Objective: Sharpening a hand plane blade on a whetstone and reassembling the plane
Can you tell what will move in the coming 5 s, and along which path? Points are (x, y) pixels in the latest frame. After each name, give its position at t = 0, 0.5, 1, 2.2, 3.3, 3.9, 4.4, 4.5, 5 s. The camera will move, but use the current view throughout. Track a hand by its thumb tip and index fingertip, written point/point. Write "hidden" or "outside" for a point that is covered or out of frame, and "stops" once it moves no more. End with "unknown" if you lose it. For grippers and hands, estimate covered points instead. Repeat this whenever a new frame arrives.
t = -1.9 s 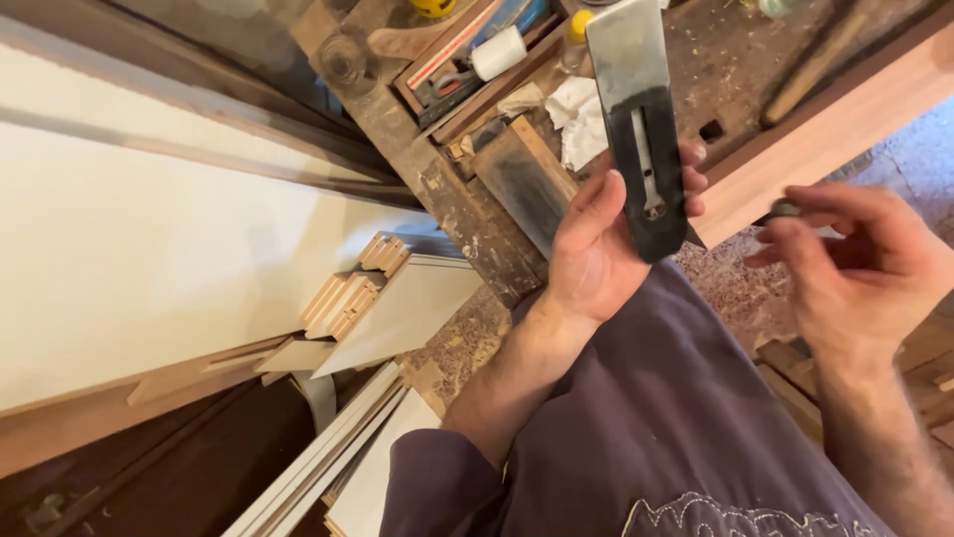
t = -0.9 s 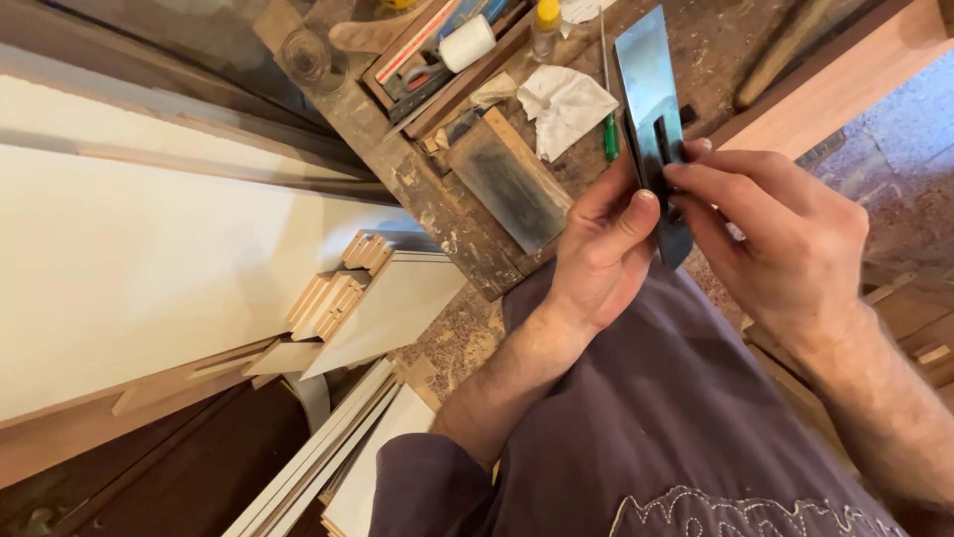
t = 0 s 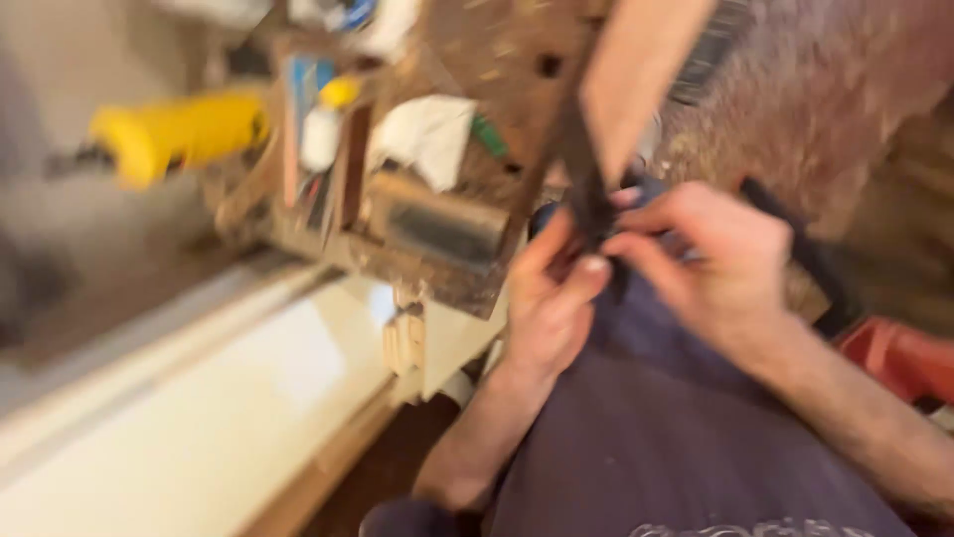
steel plane blade with chipbreaker: (590, 194) (703, 173) (736, 175) (787, 154) (553, 230) (571, 259) (577, 265) (588, 256) (578, 251)
short round-headed chipbreaker screw: hidden hidden hidden hidden (563, 264) (578, 320) hidden hidden hidden
left hand: (606, 261)/(601, 198) (688, 233)/(655, 203) (750, 192)/(732, 154) (743, 218)/(706, 145) (547, 281)/(550, 208) (561, 328)/(569, 265) (552, 320)/(562, 265) (545, 308)/(553, 262) (574, 314)/(523, 263)
right hand: (606, 240)/(625, 230) (775, 179)/(770, 182) (740, 177)/(737, 206) (817, 199)/(739, 131) (545, 211)/(543, 146) (549, 220)/(556, 186) (558, 226)/(576, 186) (568, 216)/(587, 187) (598, 166)/(590, 204)

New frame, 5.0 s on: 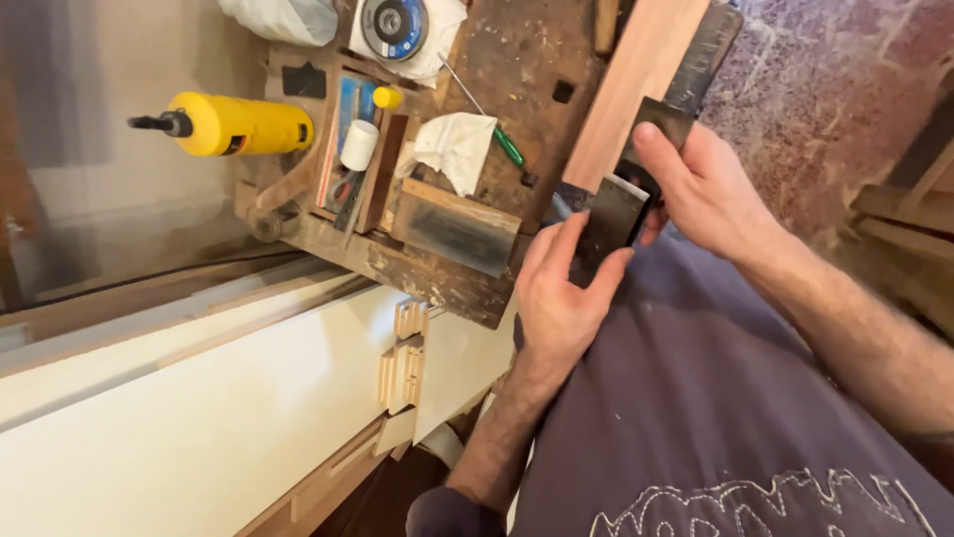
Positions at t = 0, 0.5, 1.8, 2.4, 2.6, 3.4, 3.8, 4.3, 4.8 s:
steel plane blade with chipbreaker: (628, 197) (609, 199) (566, 199) (537, 216) (537, 219) (541, 220) (524, 227) (576, 243) (641, 202)
left hand: (628, 247)/(584, 209) (629, 256)/(596, 215) (589, 224)/(548, 187) (547, 230)/(514, 205) (549, 231)/(509, 205) (545, 239)/(504, 207) (526, 224)/(498, 195) (542, 254)/(578, 211) (663, 236)/(623, 179)
right hand: (641, 127)/(634, 164) (622, 164)/(600, 169) (595, 197)/(570, 184) (571, 225)/(569, 208) (554, 233)/(551, 209) (557, 200)/(547, 217) (549, 167)/(513, 188) (623, 187)/(559, 176) (675, 204)/(631, 152)

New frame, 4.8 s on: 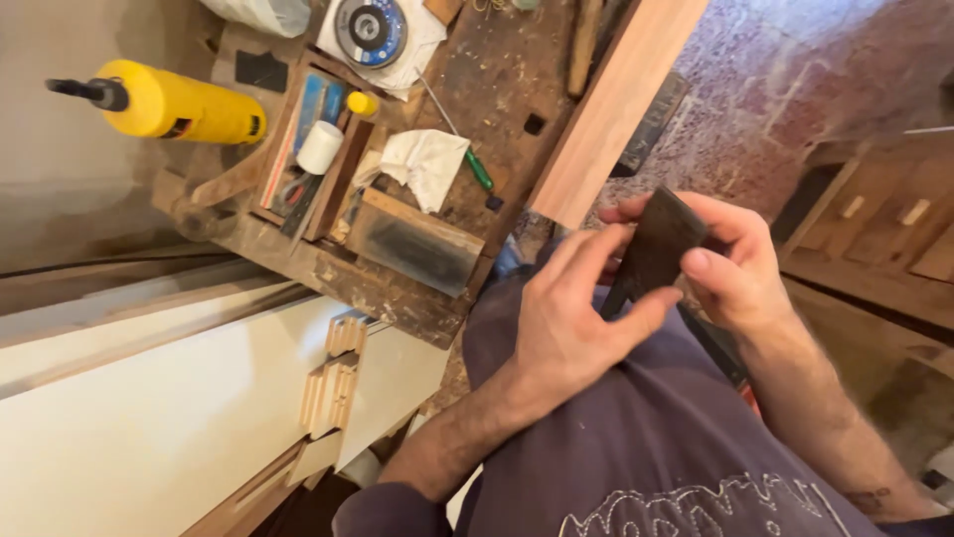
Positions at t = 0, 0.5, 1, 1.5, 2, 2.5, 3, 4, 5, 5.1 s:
steel plane blade with chipbreaker: (651, 254) (704, 259) (693, 248) (687, 238) (670, 232) (663, 241) (662, 249) (678, 219) (801, 214) (796, 221)
green-handled flat screwdriver: (459, 137) (459, 137) (459, 137) (459, 137) (459, 137) (459, 137) (459, 137) (459, 137) (627, 292) (632, 297)
left hand: (671, 286)/(639, 231) (707, 294)/(655, 258) (687, 291)/(635, 269) (683, 289)/(630, 257) (672, 283)/(622, 254) (667, 289)/(619, 265) (663, 303)/(614, 274) (624, 227)/(637, 272) (602, 312)/(581, 330) (608, 317)/(587, 332)
right hand: (689, 260)/(636, 206) (784, 261)/(720, 202) (769, 240)/(705, 192) (768, 218)/(696, 171) (729, 208)/(664, 164) (721, 218)/(656, 172) (715, 240)/(656, 191) (793, 146)/(666, 169) (903, 157)/(750, 190) (893, 166)/(745, 199)

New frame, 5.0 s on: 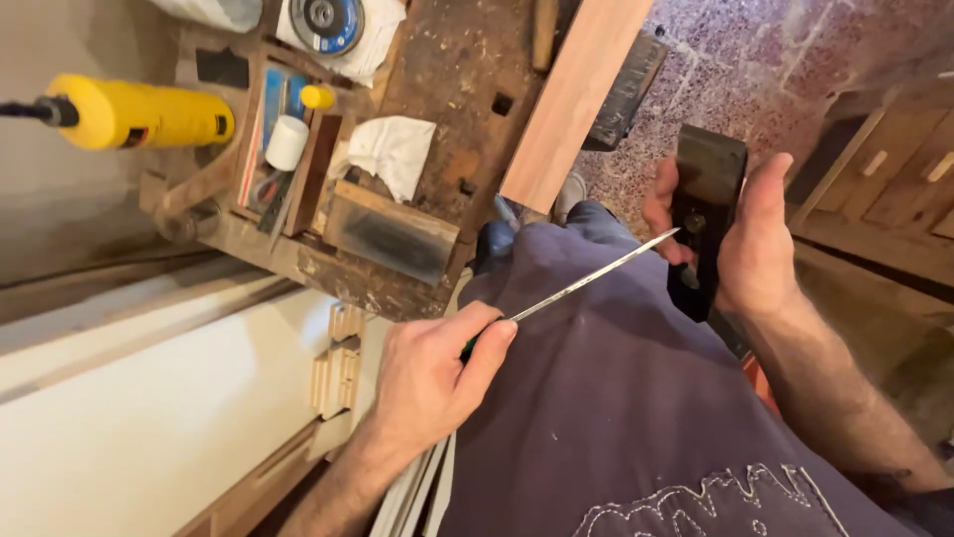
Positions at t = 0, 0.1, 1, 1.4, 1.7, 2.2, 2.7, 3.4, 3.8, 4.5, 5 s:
steel plane blade with chipbreaker: (701, 221) (693, 229) (642, 255) (621, 326) (578, 363) (583, 307) (628, 255) (612, 266) (626, 254) (628, 283) (628, 279)
short round-headed chipbreaker screw: (695, 222) (686, 232) (642, 262) hidden hidden hidden hidden hidden hidden hidden hidden
green-handled flat screwdriver: (559, 295) (561, 301) (537, 299) (533, 340) (509, 343) (503, 320) (495, 314) (531, 234) (607, 216) (645, 279) (637, 269)
left hand: (503, 327)/(489, 343) (511, 331)/(496, 345) (501, 311)/(482, 318) (525, 339)/(492, 363) (516, 341)/(481, 358) (505, 328)/(474, 335) (508, 342)/(496, 344) (573, 275)/(568, 263) (649, 305)/(583, 254) (626, 312)/(585, 290) (632, 312)/(586, 288)
right hand: (787, 163)/(660, 192) (773, 174)/(653, 203) (682, 213)/(614, 235) (612, 396)/(619, 274) (559, 439)/(585, 307) (557, 368)/(587, 262) (604, 286)/(627, 213) (631, 245)/(608, 204) (668, 265)/(629, 238) (645, 315)/(605, 273) (655, 315)/(615, 262)

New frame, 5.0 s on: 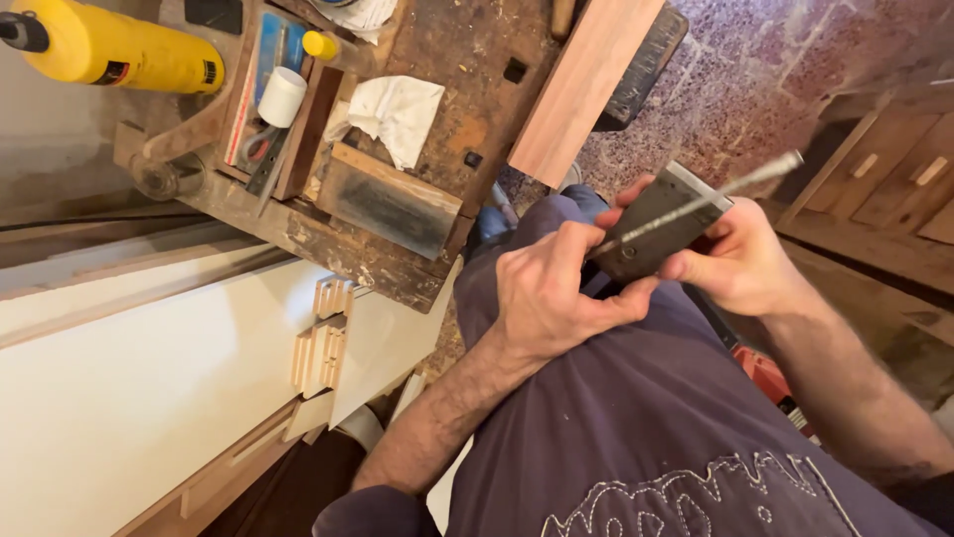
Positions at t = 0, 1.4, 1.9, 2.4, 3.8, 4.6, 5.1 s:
steel plane blade with chipbreaker: (647, 236) (621, 216) (627, 232) (620, 239) (589, 218) (581, 263) (555, 262)
green-handled flat screwdriver: (663, 221) (607, 174) (609, 190) (592, 200) (559, 176) (618, 333) (544, 331)
left hand: (649, 272)/(602, 244) (631, 262)/(594, 203) (633, 281)/(600, 202) (629, 287)/(599, 206) (606, 271)/(570, 247) (572, 305)/(549, 302) (563, 299)/(545, 277)
right hand: (676, 274)/(632, 220) (672, 204)/(626, 167) (693, 233)/(627, 182) (694, 240)/(624, 194) (620, 162)/(591, 151) (571, 292)/(572, 219) (533, 283)/(551, 201)

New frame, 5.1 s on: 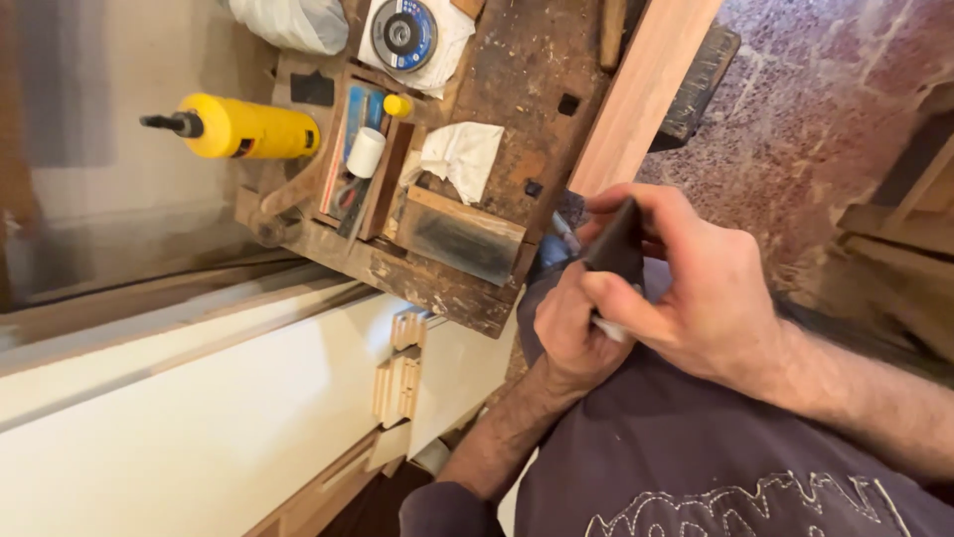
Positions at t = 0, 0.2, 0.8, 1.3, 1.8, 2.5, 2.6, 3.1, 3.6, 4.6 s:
steel plane blade with chipbreaker: (614, 257) (605, 244) (665, 286) (690, 287) (699, 288) (700, 306) (699, 303) (701, 308) (695, 294) (772, 219)
green-handled flat screwdriver: (610, 327) (558, 269) (597, 254) (626, 257) (656, 260) (657, 279) (652, 274) (653, 278) (655, 267) (662, 281)
left hand: (625, 294)/(606, 275) (619, 287)/(607, 269) (649, 304)/(642, 299) (670, 309)/(660, 307) (683, 314)/(663, 317) (682, 332)/(660, 334) (683, 331)/(660, 333) (684, 332)/(671, 326) (683, 323)/(646, 333) (605, 332)/(631, 293)
right hand: (594, 274)/(605, 199) (599, 257)/(599, 178) (726, 209)/(610, 208) (763, 213)/(639, 222) (764, 214)/(661, 235) (764, 247)/(656, 252) (763, 244)/(658, 255) (762, 250)/(659, 257) (764, 225)/(650, 232) (838, 96)/(744, 174)

